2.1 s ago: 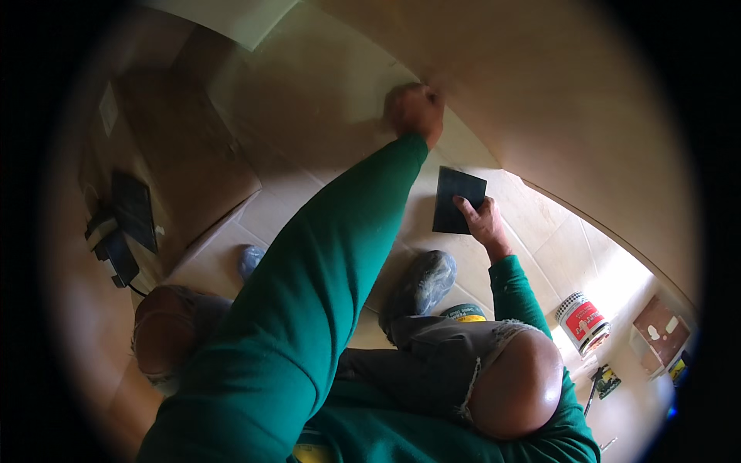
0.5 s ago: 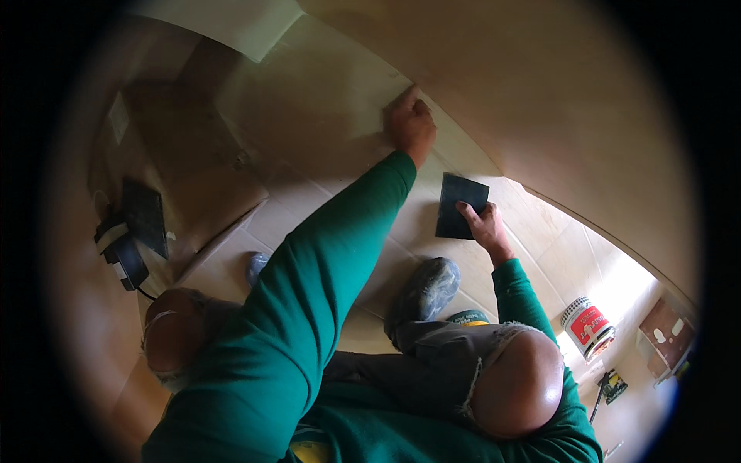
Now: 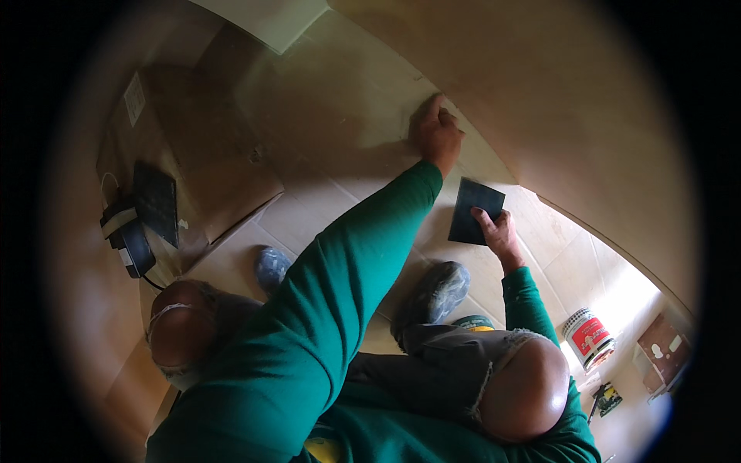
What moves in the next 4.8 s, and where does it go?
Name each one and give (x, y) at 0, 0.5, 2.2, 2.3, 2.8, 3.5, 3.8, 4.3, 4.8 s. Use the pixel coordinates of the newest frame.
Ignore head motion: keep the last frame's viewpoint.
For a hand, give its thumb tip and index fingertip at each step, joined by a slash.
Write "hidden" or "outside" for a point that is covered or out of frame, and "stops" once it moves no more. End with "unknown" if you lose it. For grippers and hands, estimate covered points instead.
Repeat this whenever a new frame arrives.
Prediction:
black rectangular putty scraper: (476, 211) (475, 209) (416, 98) (409, 96) (408, 99) (407, 98) (378, 68) (375, 67) (387, 75)
left hand: (450, 115)/(445, 98) (456, 119)/(451, 101) (327, 186)/(336, 154) (325, 185)/(333, 153) (321, 184)/(327, 151) (344, 167)/(339, 145) (378, 70)/(395, 87) (374, 58)/(372, 74) (390, 71)/(377, 80)
right hand: (474, 210)/(482, 222) (476, 207)/(483, 223) (423, 113)/(427, 110) (419, 118)/(423, 115) (414, 121)/(418, 118) (411, 115)/(415, 113) (370, 105)/(381, 86) (383, 100)/(393, 86) (398, 111)/(412, 98)

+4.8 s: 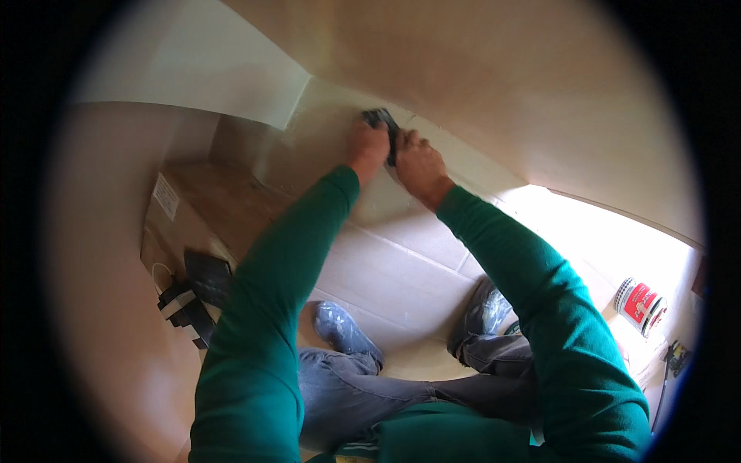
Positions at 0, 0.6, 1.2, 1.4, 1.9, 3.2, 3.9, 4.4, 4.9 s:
black rectangular putty scraper: (383, 127) (380, 125) (378, 120) (419, 143) (407, 139) (404, 136) (376, 127) (430, 146) (471, 170)
left hand: (385, 123)/(377, 133) (383, 122)/(380, 133) (382, 118)/(381, 133) (418, 139)/(405, 145) (402, 132)/(391, 141) (405, 134)/(395, 142) (381, 125)/(372, 133) (429, 146)/(418, 153) (471, 172)/(460, 176)
right hand: (402, 155)/(409, 141) (405, 152)/(407, 137) (400, 151)/(403, 138) (425, 172)/(428, 158) (416, 165)/(418, 153) (420, 169)/(421, 153) (396, 157)/(399, 144) (436, 185)/(440, 164) (470, 205)/(471, 192)

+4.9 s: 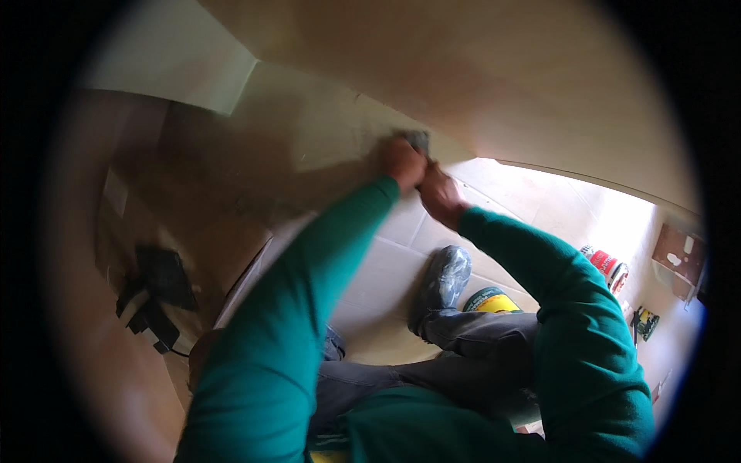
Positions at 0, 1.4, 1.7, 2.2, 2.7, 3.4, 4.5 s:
black rectangular putty scraper: (418, 145) (482, 189) (443, 156) (445, 157) (442, 160) (460, 173) (445, 159)
left hand: (418, 147)/(407, 151) (481, 189)/(475, 200) (456, 164)/(454, 183) (451, 162)/(455, 180) (450, 165)/(447, 182) (461, 175)/(455, 188) (452, 163)/(450, 178)
right hand: (417, 180)/(417, 167) (484, 231)/(483, 228) (462, 206)/(458, 197) (464, 201)/(464, 192) (465, 202)/(463, 183) (469, 219)/(469, 212) (463, 200)/(463, 189)

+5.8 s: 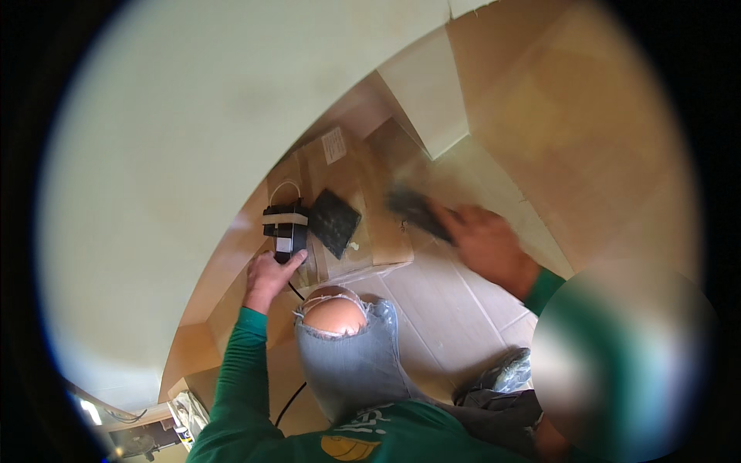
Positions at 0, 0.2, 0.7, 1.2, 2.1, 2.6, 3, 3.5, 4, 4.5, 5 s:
black rectangular putty scraper: (419, 213) (361, 211) hidden hidden hidden hidden hidden hidden hidden hidden hidden
black corded work light with tape: (286, 229) (293, 225) hidden hidden outside outside outside outside outside outside outside
gray utility knife: hidden hidden hidden hidden hidden (116, 403) (116, 403) (116, 403) (118, 404) outside hidden
left hand: (304, 253)/(278, 260) (311, 243)/(293, 249) (285, 277)/(281, 269) (289, 368)/(288, 356) outside outside outside outside outside outside outside
right hand: (456, 239)/(442, 206) (384, 227)/(370, 201) (420, 243)/(399, 214) outside/(580, 424) outside outside outside (114, 400)/(113, 398) (120, 401)/(117, 398) outside unknown

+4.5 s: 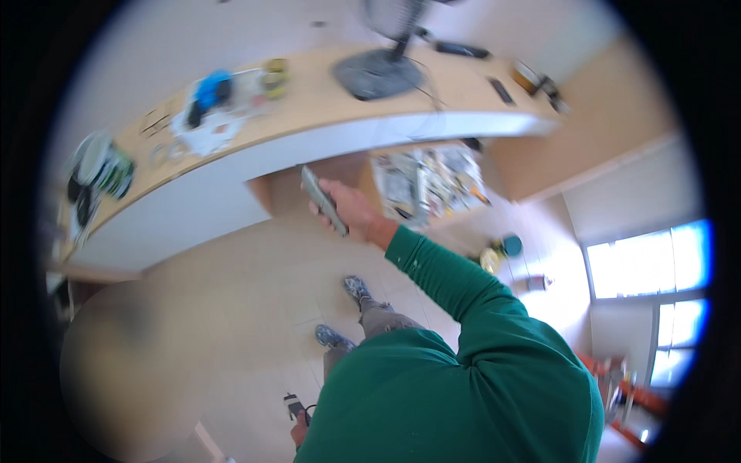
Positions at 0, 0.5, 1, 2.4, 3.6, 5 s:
black corded work light with tape: (295, 407) (310, 340) (476, 215) (489, 156) (490, 136) (491, 143)
gray utility knife: (324, 201) (529, 298) (560, 287) (555, 207) (498, 204) (506, 208)
left hand: (315, 417)/(298, 409) (318, 351)/(306, 361) (474, 228)/(456, 229) (491, 166)/(480, 158) (488, 137)/(481, 129) (533, 196)/(535, 196)
right hand: (324, 182)/(310, 189) (535, 294)/(524, 290) (565, 284)/(555, 284) (556, 207)/(554, 207) (498, 205)/(497, 208) (509, 210)/(508, 215)

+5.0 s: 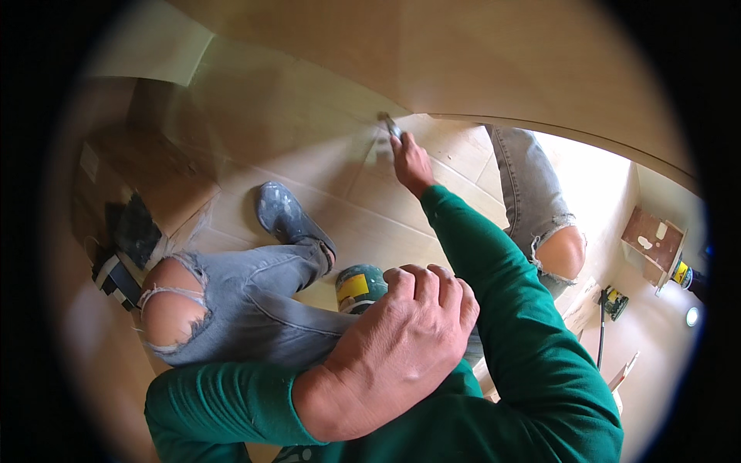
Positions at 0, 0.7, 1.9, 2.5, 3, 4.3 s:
gray utility knife: (393, 128) (412, 103) (407, 105) (392, 101) (398, 106) (397, 108)
left hand: (431, 314)/(445, 279) (426, 306)/(428, 283) (423, 305)/(426, 275) (426, 307)/(428, 280) (427, 315)/(431, 289) (432, 313)/(435, 287)
right hand: (401, 138)/(409, 142) (413, 115)/(421, 113) (417, 118)/(422, 116) (407, 117)/(410, 114) (411, 120)/(414, 120) (410, 123)/(414, 120)

